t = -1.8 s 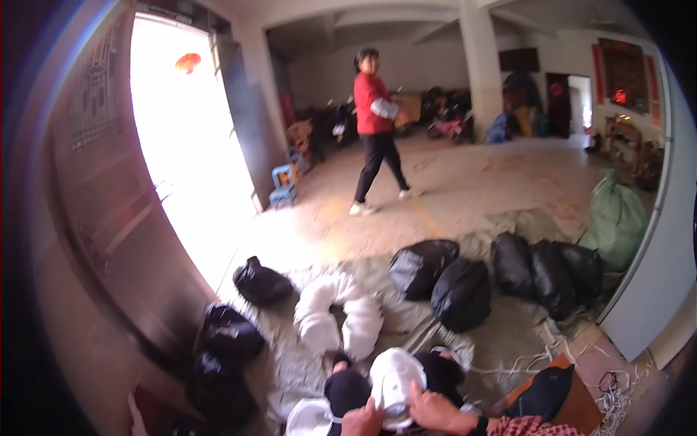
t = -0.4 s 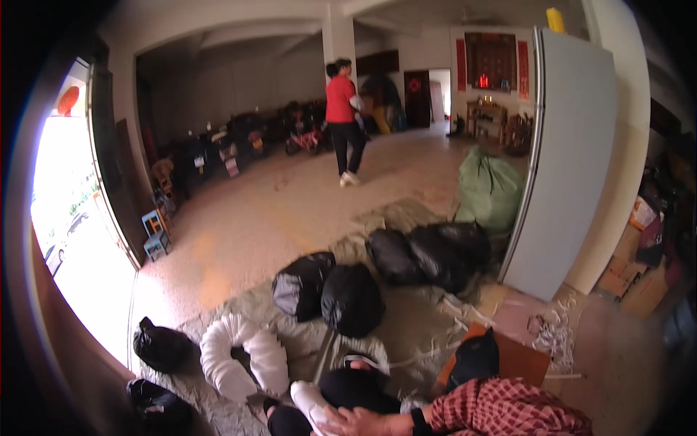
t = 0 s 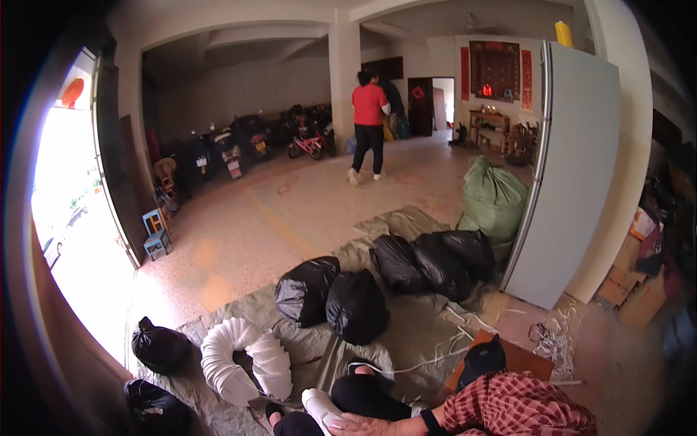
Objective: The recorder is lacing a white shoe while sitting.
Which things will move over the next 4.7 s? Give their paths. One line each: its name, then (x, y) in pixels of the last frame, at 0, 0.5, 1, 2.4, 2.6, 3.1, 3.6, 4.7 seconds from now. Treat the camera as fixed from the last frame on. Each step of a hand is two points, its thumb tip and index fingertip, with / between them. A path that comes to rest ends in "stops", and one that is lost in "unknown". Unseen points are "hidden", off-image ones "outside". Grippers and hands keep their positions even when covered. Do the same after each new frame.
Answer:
white shoe upper: (325, 412) (328, 418) (330, 418) (338, 426) stops
white shoelace: hidden hidden hidden (402, 419) (394, 416) (402, 357) (414, 399) (488, 419)
black zippered pouch: (484, 362) (484, 362) (484, 362) (484, 362) (484, 362) (484, 362) (474, 377) (515, 372)
orange wooden stool: (506, 365) (506, 365) (506, 365) (506, 365) (506, 365) (506, 365) (506, 365) (493, 378)
left hand: outside outside outside (395, 426)/(393, 425) (389, 434)/(384, 430) (163, 386)/(162, 364) (316, 408)/(323, 403) (464, 383)/(453, 385)
right hand: outside (348, 434)/(330, 423) outside/(327, 418) (407, 407)/(408, 426) (392, 393)/(382, 400) (525, 276)/(527, 273) (487, 368)/(498, 371) (529, 366)/(537, 368)

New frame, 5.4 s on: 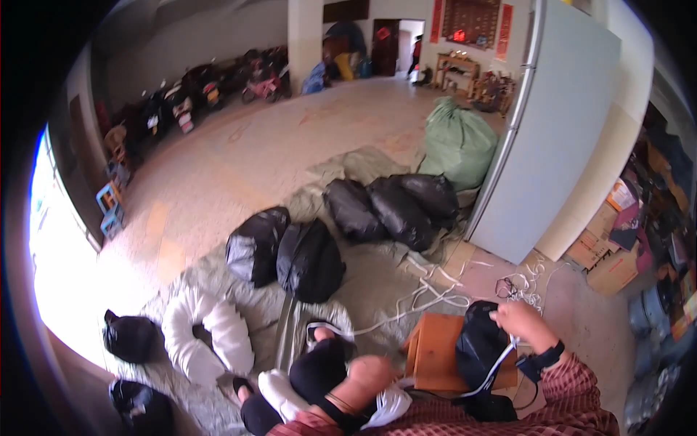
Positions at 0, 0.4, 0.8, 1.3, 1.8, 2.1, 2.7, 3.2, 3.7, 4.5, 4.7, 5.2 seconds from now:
white shoe upper: (284, 397) (284, 397) (284, 397) (284, 397) (284, 397) (284, 397) (284, 397) (276, 412) (278, 412) (282, 407) (287, 408) (281, 409)
white shoelace: (479, 388) (242, 329) (263, 373) (260, 390) (259, 393) (258, 393) (254, 393) (257, 397) (262, 396) (261, 394) (262, 394) (258, 399)
black zippered pouch: (482, 344) (480, 327) stops
left hand: (397, 373)/(382, 370) (173, 385)/(174, 374) outside/(288, 435) outside/(261, 427) outside outside (274, 432)/(277, 428) (277, 419)/(277, 414) (286, 416)/(286, 415) (304, 403)/(293, 402) (302, 404)/(292, 400) outside
right hand: (495, 316)/(503, 321) (357, 297)/(347, 303) (330, 400)/(324, 393) (321, 392)/(317, 388) (304, 390)/(304, 387) (305, 387)/(301, 385) (303, 390)/(300, 388) (307, 403)/(295, 386) (313, 398)/(304, 381) (309, 392)/(302, 386) (307, 394)/(303, 390) (307, 412)/(292, 407)

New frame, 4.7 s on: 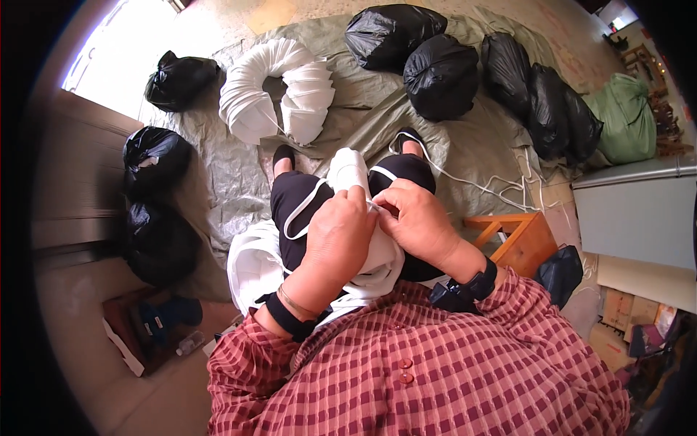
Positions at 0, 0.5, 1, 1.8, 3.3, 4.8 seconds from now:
white shoelace: (323, 182) (319, 187) (315, 190) (349, 217) (365, 180) (356, 191)
left hand: (365, 220)/(358, 208) (377, 297)/(363, 297) (342, 219)/(333, 217) (343, 229)/(342, 233) (363, 194)/(359, 182) (353, 194)/(353, 183)
right hand: (382, 211)/(380, 204) (371, 235)/(357, 219) (368, 237)/(353, 223) (356, 223)/(358, 216) (370, 181)/(359, 157) (362, 206)/(359, 192)

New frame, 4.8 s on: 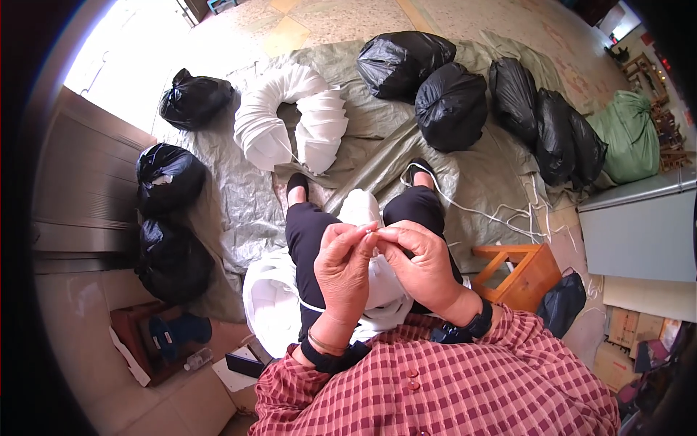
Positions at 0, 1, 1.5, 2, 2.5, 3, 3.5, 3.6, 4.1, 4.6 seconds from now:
white shoe upper: (372, 262) (358, 241) (377, 257) (369, 257) stops
white shoelace: (374, 231) (272, 248) (210, 204) (298, 273) (397, 236) (370, 249) (371, 249) (374, 247) (371, 251) (369, 253)
left hand: (370, 234)/(370, 223) (401, 309)/(408, 292) unknown
right hand: (379, 245)/(377, 232) (281, 338)/(270, 332) (360, 264)/(351, 202) (372, 311)/(370, 310) (413, 253)/(419, 250) (531, 201)/(540, 201) (445, 211)/(433, 216) (479, 200)/(469, 202) (565, 159)/(558, 152) (404, 252)/(402, 248)

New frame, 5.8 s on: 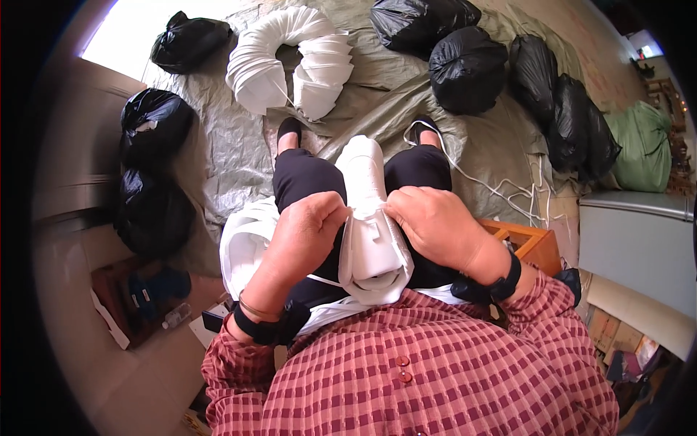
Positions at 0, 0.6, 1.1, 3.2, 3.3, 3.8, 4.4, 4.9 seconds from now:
white shoe upper: (370, 218) (363, 222) (364, 220) (381, 228) (379, 228) (372, 226) (365, 213) (365, 213)
white shoelace: (367, 211) (368, 211) (365, 209) (372, 212) (371, 211) (255, 317) (332, 277) (361, 323)
left hand: (348, 216)/(337, 222) (348, 211)/(337, 223) (346, 217)/(332, 219) (367, 222)/(362, 219) (363, 223)/(361, 219) unknown
right hand: (390, 221)/(392, 214) (399, 231)/(405, 213) (398, 222)/(394, 203) (379, 222)/(385, 212) (376, 224)/(385, 211) (368, 228)/(351, 166) (374, 289)/(368, 285) (374, 308)/(361, 300)

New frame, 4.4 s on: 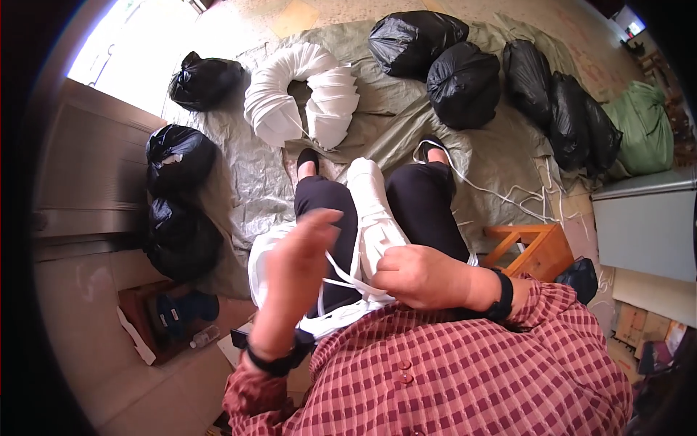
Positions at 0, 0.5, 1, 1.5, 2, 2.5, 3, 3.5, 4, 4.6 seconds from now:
white shoelace: (348, 277) (374, 315) (379, 267) (390, 260) (425, 280) (368, 181) (378, 228) stops
left hand: (313, 238)/(315, 217) (380, 285)/(394, 260) (379, 291)/(383, 279) (379, 291)/(379, 285) (425, 293)/(426, 283) (315, 221)/(303, 183) (307, 258)/(319, 268) (165, 261)/(167, 265) (334, 257)/(340, 250) (354, 241)/(351, 244)
right hand: (387, 289)/(382, 286) (382, 295)/(369, 287) (416, 238)/(388, 223) (387, 223)/(392, 230) (373, 212)/(389, 194) (425, 168)/(407, 184) (514, 204)/(521, 219) (598, 138)/(588, 138) (421, 226)/(418, 222) (403, 231)/(398, 223)

